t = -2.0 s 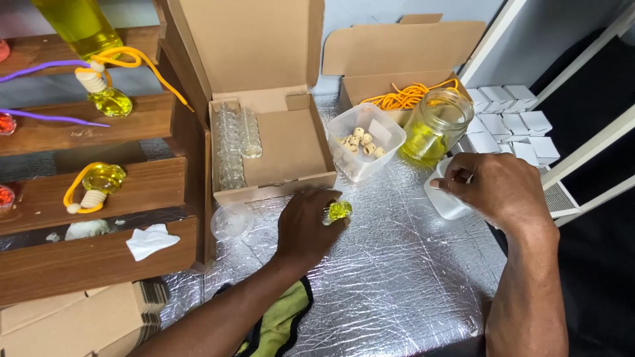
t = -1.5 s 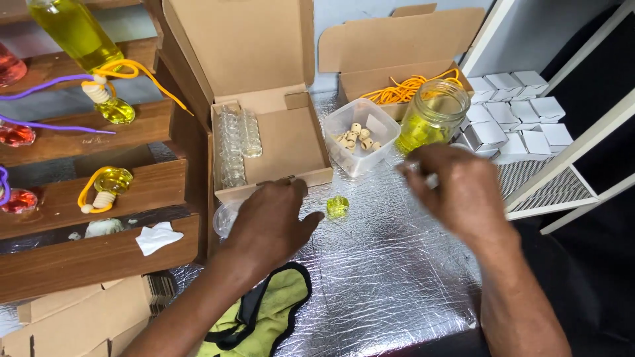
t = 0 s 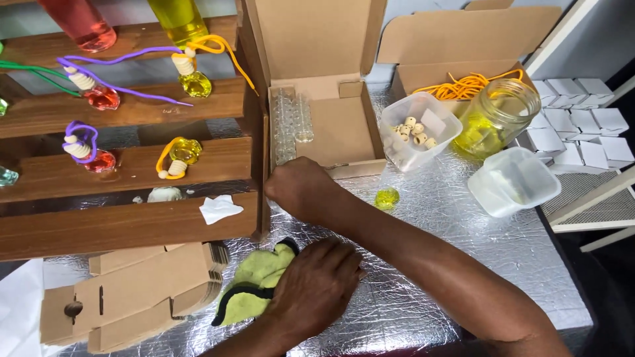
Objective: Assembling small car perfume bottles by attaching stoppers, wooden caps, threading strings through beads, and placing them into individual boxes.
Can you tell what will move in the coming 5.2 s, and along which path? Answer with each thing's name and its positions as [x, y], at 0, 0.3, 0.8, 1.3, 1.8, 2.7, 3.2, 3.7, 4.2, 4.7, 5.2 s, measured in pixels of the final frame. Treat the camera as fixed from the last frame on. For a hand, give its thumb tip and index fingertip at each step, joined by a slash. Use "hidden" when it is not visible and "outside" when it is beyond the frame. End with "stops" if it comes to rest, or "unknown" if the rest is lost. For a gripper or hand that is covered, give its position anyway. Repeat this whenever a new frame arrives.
small glass bottle of yellow perfume: [386, 198] [386, 198] [388, 197] [382, 189] [380, 187] [373, 184] [380, 181] [392, 170] [391, 172] [385, 178] [379, 183]
small translucent plastic stopper: hidden hidden [391, 170] hidden hidden hidden [376, 171] [381, 167] [379, 165] [373, 169] [366, 173]
green and black cloth: [260, 283] [260, 283] [260, 283] [260, 283] [260, 283] [260, 283] [260, 283] [260, 283] [328, 263] [383, 206] [353, 199]
left hand: [360, 272]/[357, 261] [362, 267]/[349, 235] [387, 208]/[378, 180] [383, 196]/[382, 181] [383, 191]/[388, 176] [368, 182]/[372, 173] [372, 183]/[373, 170] [374, 229]/[355, 200] [327, 244]/[320, 252] [374, 193]/[370, 185] [349, 177]/[364, 181]
right hand: [290, 190]/[293, 201] [291, 183]/[303, 193] [405, 172]/[394, 163] [406, 177]/[395, 168] [394, 175]/[381, 172] [374, 194]/[368, 160] [376, 204]/[374, 161] [387, 180]/[389, 171] [389, 185]/[390, 166] [385, 209]/[377, 197] [380, 191]/[378, 174]

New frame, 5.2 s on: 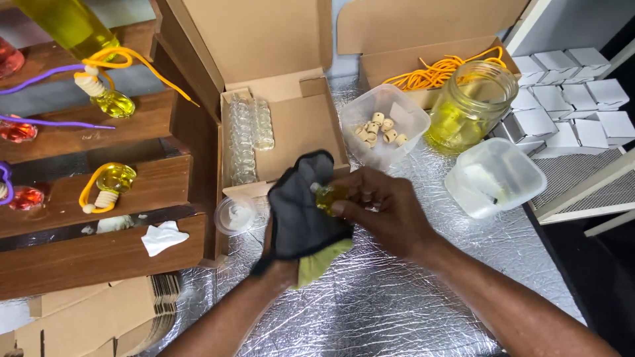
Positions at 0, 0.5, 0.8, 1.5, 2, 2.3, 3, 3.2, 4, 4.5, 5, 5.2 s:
small glass bottle of yellow perfume: [329, 198] hidden hidden hidden hidden hidden [384, 133] [393, 128] [368, 158] [321, 159] [281, 183] hidden
small translucent plastic stopper: [316, 187] hidden hidden hidden hidden hidden [385, 116] [395, 116] [353, 146] [300, 156] [264, 173] hidden
green and black cloth: [306, 216] [313, 226] [324, 236] [333, 247] [302, 225] [304, 222] [304, 208] [334, 212] [365, 305] [338, 288] [337, 230] [331, 226]
left hand: [303, 190]/[322, 193] [310, 197]/[319, 200] [323, 206]/[330, 222] [338, 233]/[329, 216] [279, 190]/[304, 195] [280, 199]/[304, 199] [320, 217]/[303, 208] [339, 271]/[332, 208] [365, 338]/[362, 335] [324, 162]/[321, 144] [279, 192]/[266, 172] [316, 211]/[313, 195]
right hand: [332, 207]/[330, 187] [331, 221]/[314, 200] [331, 208]/[340, 156] [336, 213]/[338, 221] [330, 210]/[342, 197] [319, 222]/[308, 207] [393, 139]/[401, 113] [399, 136]/[409, 114] [378, 164]/[370, 140] [349, 197]/[360, 165] [338, 216]/[340, 208] [333, 226]/[324, 172]

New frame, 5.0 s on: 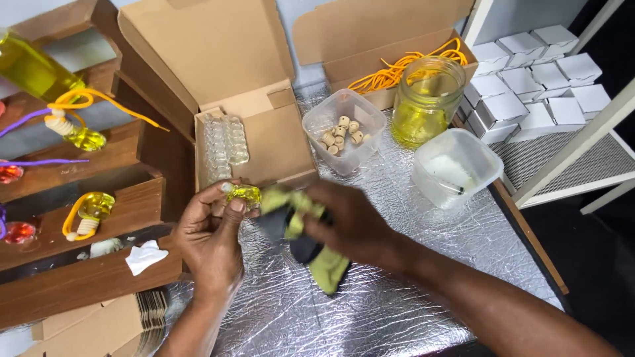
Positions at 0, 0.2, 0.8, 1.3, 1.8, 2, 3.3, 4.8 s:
small glass bottle of yellow perfume: [244, 194] hidden hidden hidden [231, 194] [241, 191] [295, 199] [304, 204]
small translucent plastic stopper: [226, 187] hidden hidden hidden [216, 175] [231, 174] [294, 193] hidden
green and black cloth: [306, 233] [290, 230] [291, 214] [301, 222] [303, 235] [284, 273] [271, 304] [271, 304]
left hand: [242, 203]/[229, 186] [285, 217]/[280, 202] [285, 208]/[295, 189] [290, 218]/[309, 212] [201, 194]/[235, 164] [207, 186]/[251, 163] [298, 206]/[300, 183] [288, 201]/[279, 183]
right hand: [306, 220]/[307, 212] [287, 230]/[283, 180] [292, 209]/[286, 173] [297, 211]/[290, 175] [289, 238]/[281, 203] [278, 297]/[260, 243] [356, 138]/[344, 129] [352, 144]/[357, 139]

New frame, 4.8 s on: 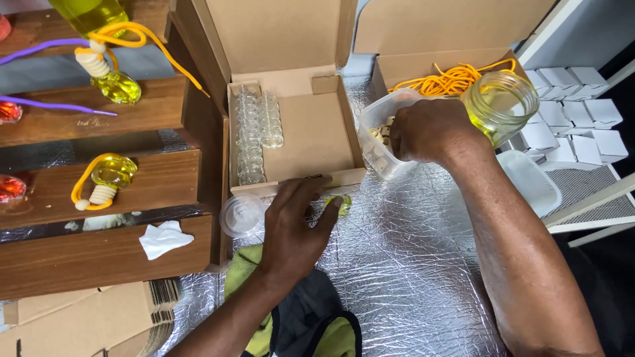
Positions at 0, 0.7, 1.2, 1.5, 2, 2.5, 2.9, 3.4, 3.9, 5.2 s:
orange string: hidden hidden hidden hidden [397, 79] [407, 116] [427, 183] [416, 199] [412, 202] [410, 205]
left hand: [338, 201]/[330, 179] [334, 205]/[329, 179] [334, 205]/[333, 188] [335, 207]/[336, 189] [338, 209]/[338, 191] [335, 206]/[333, 186] [339, 214]/[342, 194] [339, 212]/[337, 187] [342, 217]/[337, 189] [344, 217]/[339, 192]
right hand: [400, 149]/[403, 144] [337, 193]/[323, 189] [449, 32]/[434, 28] [421, 75]/[411, 76] [418, 80]/[403, 76] unknown

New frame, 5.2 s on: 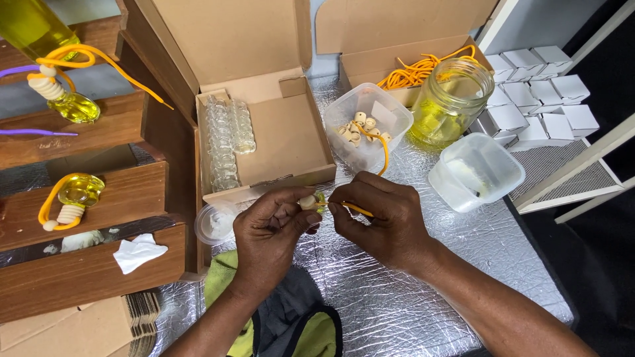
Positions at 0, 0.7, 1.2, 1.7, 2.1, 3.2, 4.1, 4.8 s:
ribbed wooden cap: [308, 202] [317, 202] [319, 204] [320, 220] [324, 219] [321, 219] [314, 206] [311, 207]
orange string: [375, 193] [373, 195] [369, 192] [362, 183] stops
left hand: [316, 212]/[309, 188] [319, 212]/[320, 188] [324, 216]/[315, 191] [332, 226]/[319, 205] [333, 226]/[322, 205] [331, 226]/[329, 204] [301, 200]/[324, 193] [298, 198]/[322, 194]

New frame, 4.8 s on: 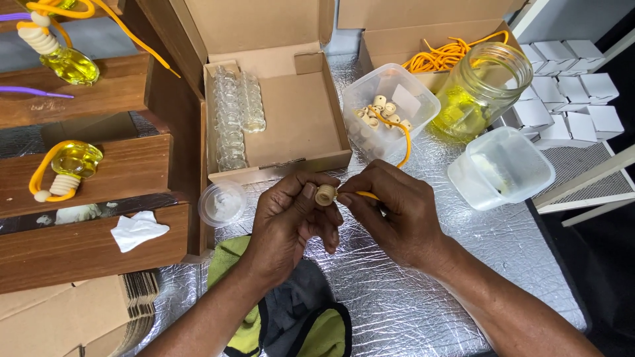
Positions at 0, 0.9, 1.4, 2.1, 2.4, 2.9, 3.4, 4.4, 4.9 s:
ribbed wooden cap: [324, 195] [322, 194] [325, 193] [326, 194] [327, 196] [329, 195] [328, 196] [334, 193] [356, 187]
left hand: [311, 185]/[337, 181] [310, 184]/[334, 180] [313, 184]/[336, 179] [314, 185]/[336, 181] [315, 185]/[339, 182] [318, 187]/[337, 180] [318, 190]/[318, 187] [323, 192]/[322, 190] [267, 175]/[277, 172]
right hand: [345, 191]/[338, 191] [342, 191]/[339, 194] [346, 191]/[341, 194] [347, 193]/[341, 195] [348, 193]/[340, 195] [343, 195]/[337, 197] [338, 206]/[325, 191] [345, 200]/[329, 176] [355, 198]/[342, 180]

